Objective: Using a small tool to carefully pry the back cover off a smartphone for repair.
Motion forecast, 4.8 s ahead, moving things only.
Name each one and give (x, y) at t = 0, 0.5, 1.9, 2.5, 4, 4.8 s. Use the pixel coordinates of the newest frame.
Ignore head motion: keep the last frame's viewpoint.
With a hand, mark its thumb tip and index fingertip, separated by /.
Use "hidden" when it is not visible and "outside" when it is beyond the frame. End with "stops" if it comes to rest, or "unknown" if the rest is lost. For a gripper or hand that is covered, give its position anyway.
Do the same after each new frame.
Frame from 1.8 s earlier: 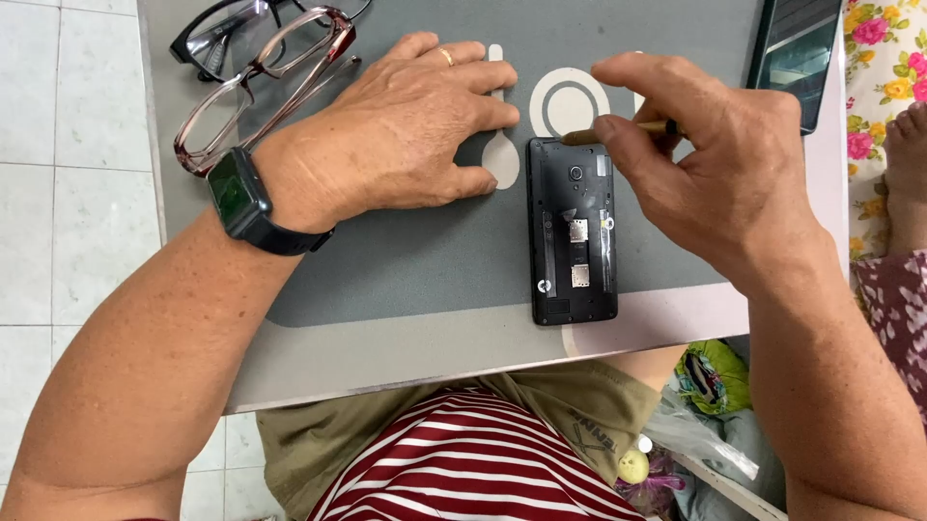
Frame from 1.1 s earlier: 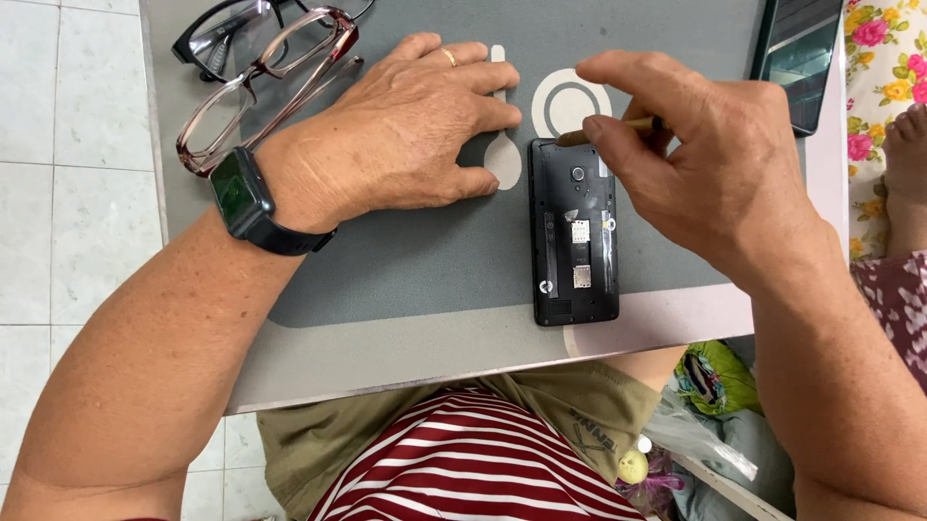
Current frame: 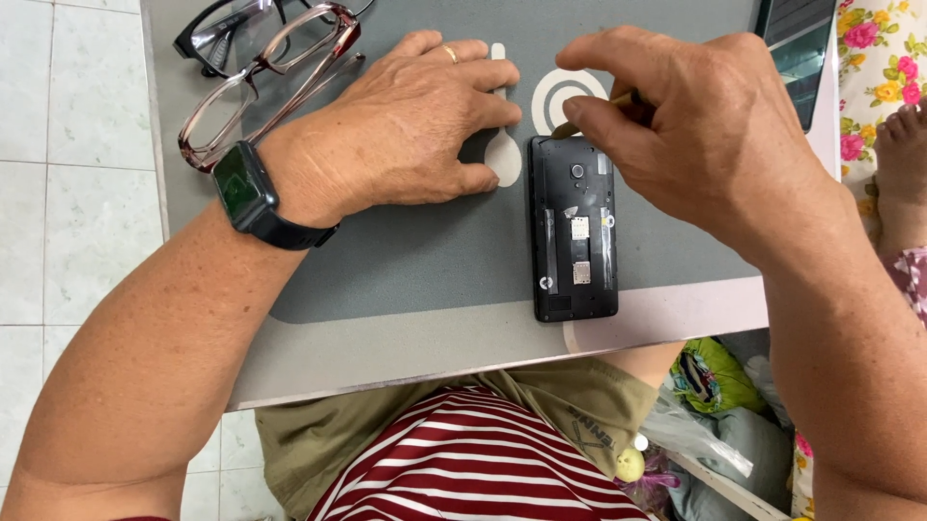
small gold precision screwdriver: (611, 106) (609, 104) (636, 121) (627, 122) (618, 104) (685, 127)
left hand: (491, 177)/(491, 141) (492, 180)/(488, 139) (493, 184)/(504, 132) (492, 182)/(507, 133) (495, 182)/(496, 138) (490, 183)/(509, 127)
right hand: (577, 101)/(566, 60) (580, 99)/(555, 49) (606, 110)/(596, 65) (604, 112)/(582, 70) (581, 103)/(562, 52) (659, 120)/(658, 60)

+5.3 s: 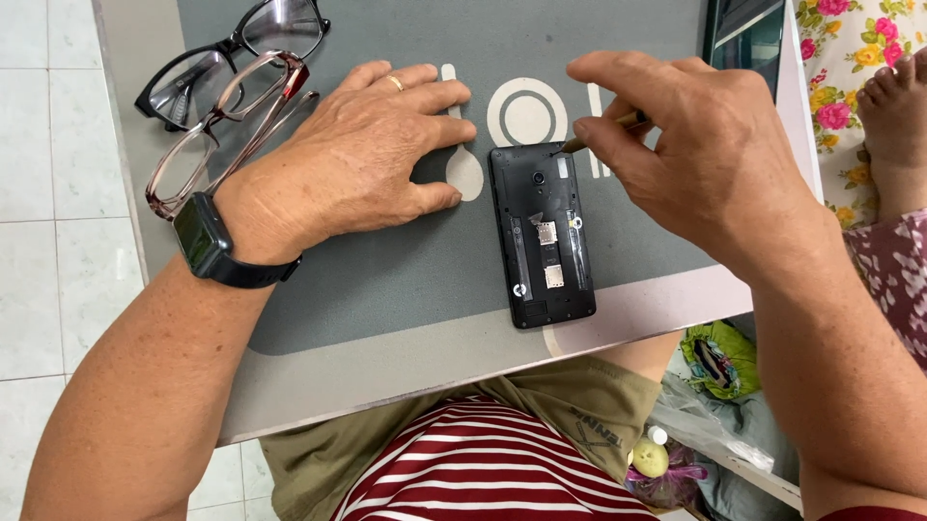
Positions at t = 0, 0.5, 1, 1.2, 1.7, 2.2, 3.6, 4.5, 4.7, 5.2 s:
small gold precision screwdriver: (620, 123) (615, 117) (611, 119) (611, 120) (610, 121) (610, 122) (656, 103) (635, 111) stops
left hand: (454, 201)/(467, 143) (453, 199)/(467, 144) (455, 200)/(466, 143) (456, 200)/(465, 144) (454, 200)/(465, 147) (454, 200)/(465, 144) (453, 199)/(464, 146) (465, 205)/(474, 143) (505, 195)/(481, 147) (501, 197)/(489, 131)
right hand: (585, 118)/(577, 72) (576, 112)/(570, 64) (587, 122)/(557, 75) (586, 123)/(558, 74) (592, 123)/(556, 79) (593, 125)/(557, 82) (632, 96)/(616, 52) (607, 105)/(585, 67) (608, 115)/(572, 69) (614, 112)/(574, 70)

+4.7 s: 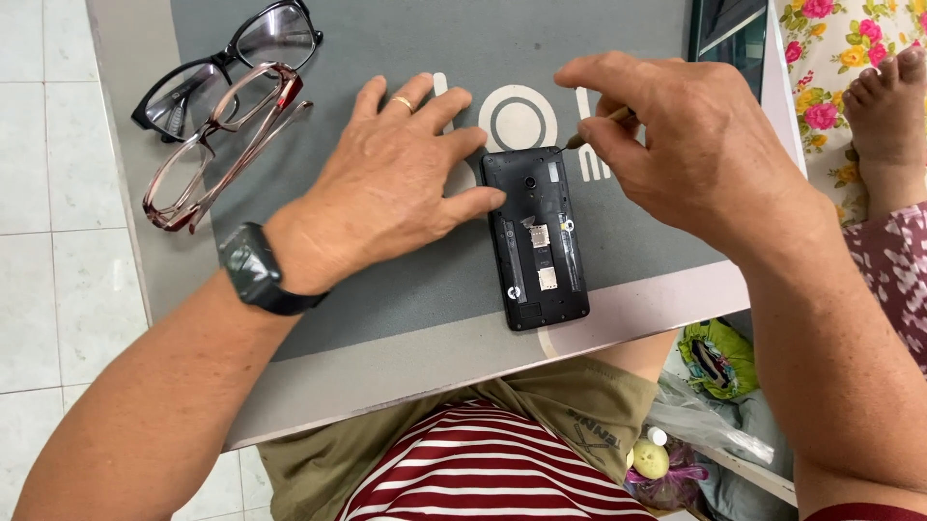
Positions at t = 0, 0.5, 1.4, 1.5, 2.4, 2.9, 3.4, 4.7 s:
small gold precision screwdriver: (617, 116) (618, 117) (624, 117) (624, 117) (622, 115) (624, 116) (620, 117) (648, 194)
left hand: (499, 199)/(475, 153) (495, 202)/(482, 137) (487, 204)/(479, 138) (487, 204)/(479, 140) (486, 206)/(478, 144) (484, 206)/(480, 141) (483, 206)/(479, 140) (507, 197)/(483, 130)
right hand: (597, 119)/(561, 76) (603, 117)/(563, 77) (613, 113)/(574, 82) (606, 113)/(574, 81) (593, 119)/(572, 73) (585, 118)/(578, 72) (588, 121)/(567, 69) (620, 190)/(613, 146)

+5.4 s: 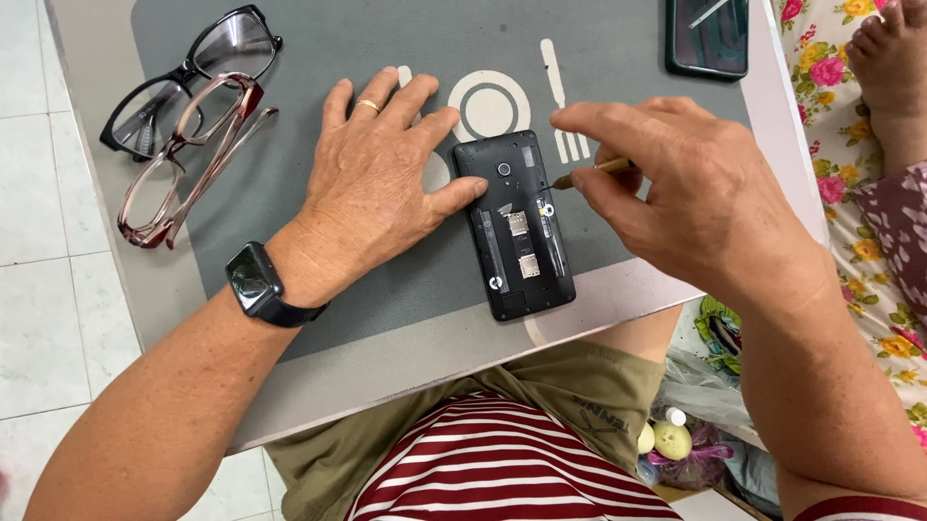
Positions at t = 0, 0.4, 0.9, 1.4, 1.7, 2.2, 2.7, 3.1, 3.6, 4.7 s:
small gold precision screwdriver: (610, 168) (597, 166) (596, 162) (597, 159) (596, 159) (591, 171) (595, 169) (599, 169) stops
right hand: (582, 168)/(558, 119) (566, 161)/(538, 121) (574, 171)/(530, 118) (574, 160)/(538, 121) (573, 155)/(536, 115) (581, 177)/(522, 150) (573, 172)/(534, 132) (556, 162)/(554, 136) (566, 158)/(547, 131) (557, 158)/(552, 131)

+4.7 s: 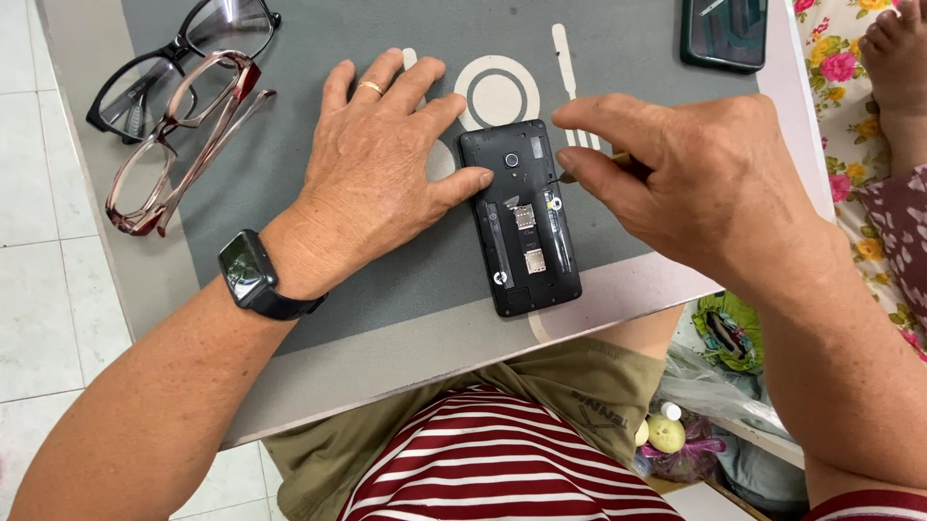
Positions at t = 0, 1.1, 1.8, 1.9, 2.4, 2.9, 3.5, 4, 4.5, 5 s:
small gold precision screwdriver: (617, 161) (614, 160) (615, 160) (615, 158) (618, 161) (619, 161) (618, 162) (618, 159) (558, 189) (552, 188)
right hand: (569, 148)/(565, 119) (589, 152)/(562, 113) (604, 148)/(556, 119) (595, 147)/(558, 117) (596, 146)/(560, 121) (597, 150)/(562, 123) (597, 151)/(560, 123) (595, 155)/(561, 119) (523, 191)/(509, 153) (529, 184)/(500, 156)

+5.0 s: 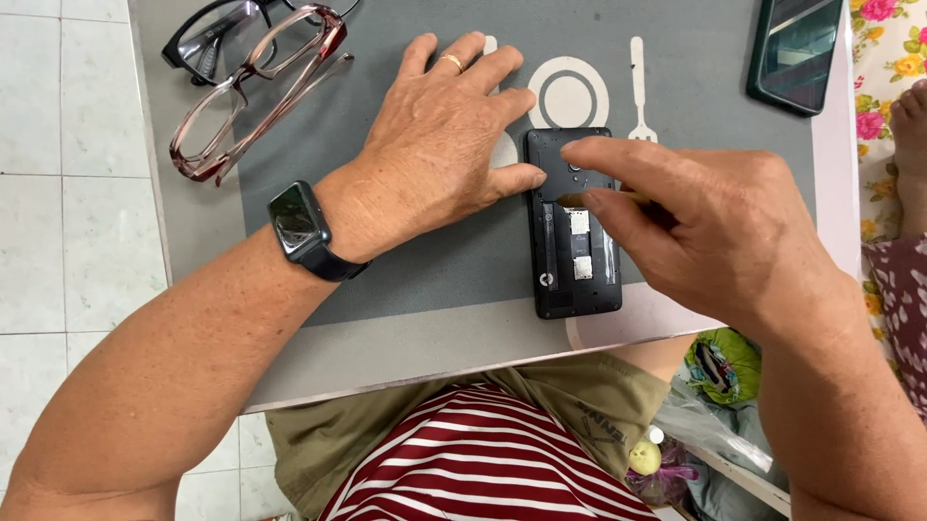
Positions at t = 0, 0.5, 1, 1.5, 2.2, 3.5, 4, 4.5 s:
small gold precision screwdriver: (626, 197) (617, 191) (619, 193) (617, 194) (618, 196) (646, 306) (667, 322) (629, 348)
right hand: (601, 190)/(579, 158) (594, 185)/(566, 148) (594, 185)/(565, 156) (587, 189)/(564, 153) (595, 186)/(560, 157) (639, 283)/(622, 270) (661, 306)/(652, 283) (619, 323)/(607, 314)

